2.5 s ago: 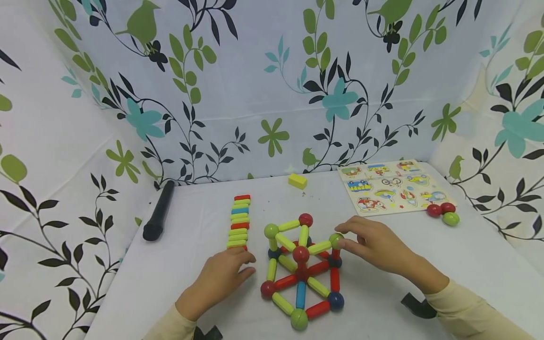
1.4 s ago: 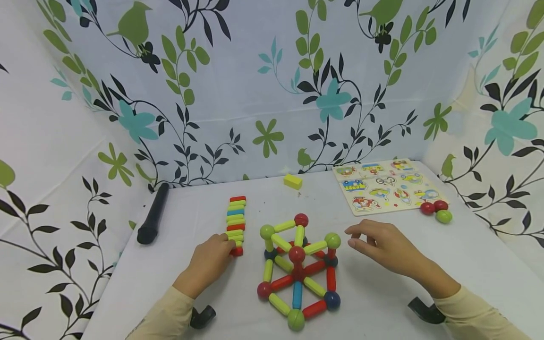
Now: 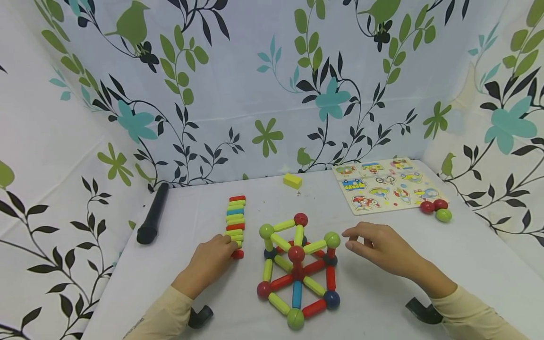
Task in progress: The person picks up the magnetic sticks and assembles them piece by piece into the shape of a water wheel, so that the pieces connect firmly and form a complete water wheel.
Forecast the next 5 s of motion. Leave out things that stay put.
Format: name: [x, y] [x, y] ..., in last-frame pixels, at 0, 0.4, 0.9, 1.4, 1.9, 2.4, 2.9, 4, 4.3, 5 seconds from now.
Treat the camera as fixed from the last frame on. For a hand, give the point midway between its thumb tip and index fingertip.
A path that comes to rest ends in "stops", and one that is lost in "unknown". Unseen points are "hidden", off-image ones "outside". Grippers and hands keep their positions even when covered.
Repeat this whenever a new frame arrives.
red magnetic stick: [236, 254] [237, 257] [239, 253] [267, 235] [303, 225] [319, 227] [322, 231] [315, 229] stops
left hand: [231, 254] [232, 257] [232, 254] [259, 236] [295, 225] [311, 227] [312, 230] [258, 237] [257, 239] [256, 248]
right hand: [340, 241] [339, 241] [338, 241] [338, 242] [334, 241] [332, 241] [332, 241] [317, 229] stops

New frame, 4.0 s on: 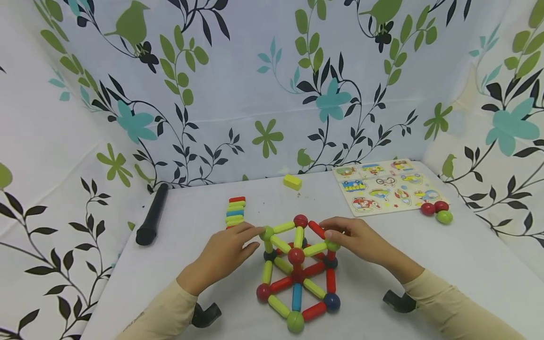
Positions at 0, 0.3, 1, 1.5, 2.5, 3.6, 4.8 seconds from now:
yellow-green magnetic stick: [234, 246] [234, 246] [234, 246] [234, 246] [234, 246] [235, 247] [262, 281]
left hand: [258, 239] [257, 241] [256, 250] [261, 285] [263, 290] [229, 248] [254, 278]
right hand: [317, 231] [317, 231] [316, 233] [325, 237] [360, 220] [344, 234] [333, 241]

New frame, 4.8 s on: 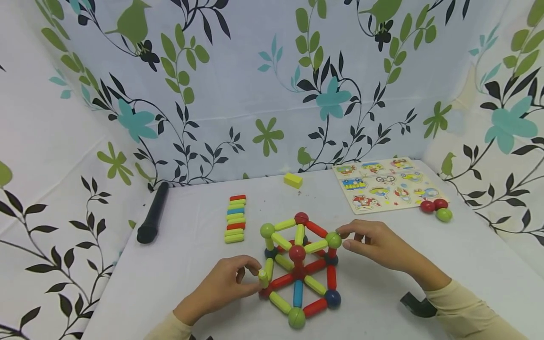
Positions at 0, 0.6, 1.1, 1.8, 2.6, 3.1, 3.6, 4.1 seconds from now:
yellow-green magnetic stick: [234, 239] [238, 238] [238, 242] [279, 258] stops
green magnetic ball: [444, 214] [444, 214] [444, 214] [444, 214] [443, 213] [443, 212] [443, 210] [354, 191]
left hand: [255, 276] [233, 241] [235, 244] [276, 260] [254, 276] [260, 289] stops
right hand: [334, 238] [334, 238] [333, 239] [333, 239] [422, 201] [439, 212] [438, 207] [348, 191]

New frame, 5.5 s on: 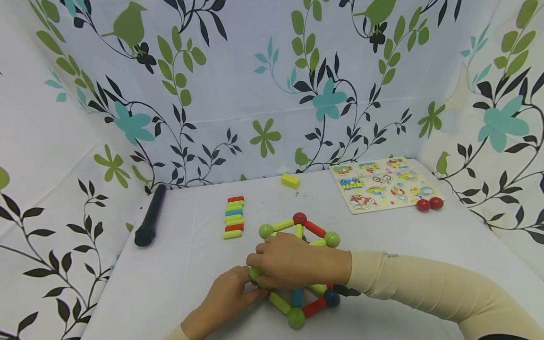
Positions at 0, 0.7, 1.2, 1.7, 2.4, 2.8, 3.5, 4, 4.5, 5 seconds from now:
yellow-green magnetic stick: [232, 234] [233, 235] [234, 236] [242, 239] [261, 250] stops
left hand: [263, 286] [230, 239] [228, 238] [238, 242] [257, 249] [259, 246] [258, 252] [258, 257] [248, 241] [257, 227]
right hand: [253, 274] [294, 247] [328, 242] [330, 243] [330, 243] [329, 244] [330, 241] [329, 241] [337, 274] [327, 296]

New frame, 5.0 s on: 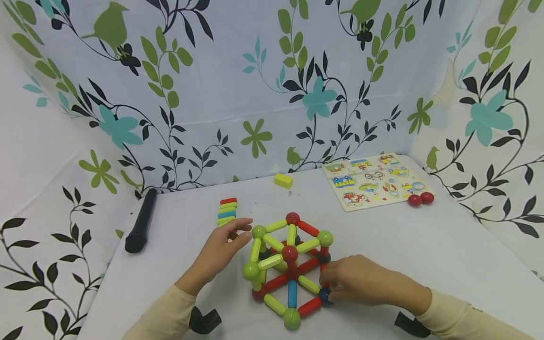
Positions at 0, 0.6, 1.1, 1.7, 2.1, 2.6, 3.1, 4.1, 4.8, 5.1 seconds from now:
magnetic stick-and-ball wheel structure: [292, 269] [293, 269] [293, 265] [294, 271] [294, 270] [292, 263] [288, 260] stops
red magnetic stick: [308, 229] [308, 229] [270, 231] [260, 252] [261, 250] [258, 259] [258, 264] stops
yellow-green magnetic stick: [270, 262] [270, 262] [297, 276] [313, 271] [312, 271] [312, 252] [308, 242] stops
green magnetic ball: [251, 271] [251, 271] [301, 302] [331, 285] [332, 285] [332, 255] [327, 240] stops
yellow-green magnetic stick: [255, 250] [255, 250] [280, 292] [312, 295] [311, 294] [322, 272] [321, 257] stops
left hand: [249, 228] [249, 234] [250, 281] [246, 251] [259, 239] [253, 246] [247, 243] [246, 245] [243, 248] [243, 249]
right hand: [321, 295] [321, 291] [319, 248] [317, 250] [326, 282] [327, 255] [323, 240] stops

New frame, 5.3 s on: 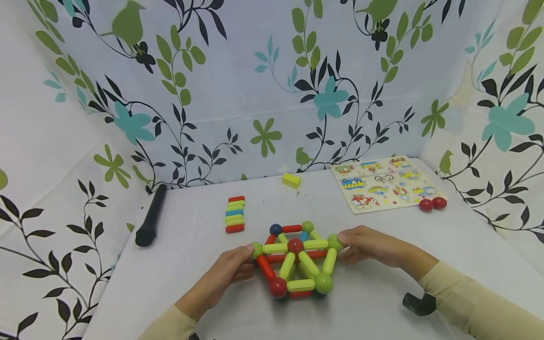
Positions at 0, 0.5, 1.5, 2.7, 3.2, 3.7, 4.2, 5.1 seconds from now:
red magnetic stick: [266, 268] [272, 279] [276, 287] stops
yellow-green magnetic stick: [315, 245] [323, 253] [326, 268] stops
green magnetic ball: [336, 243] [344, 249] [345, 264] stops
yellow-green magnetic stick: [330, 262] [337, 271] [333, 278] stops
red magnetic stick: [235, 229] [235, 229] [235, 229] [235, 229] [239, 232] [272, 240] [275, 237] [275, 236]
left hand: [252, 247] [255, 248] [256, 258] [230, 233] [238, 231] [269, 240] [264, 231] [232, 225]

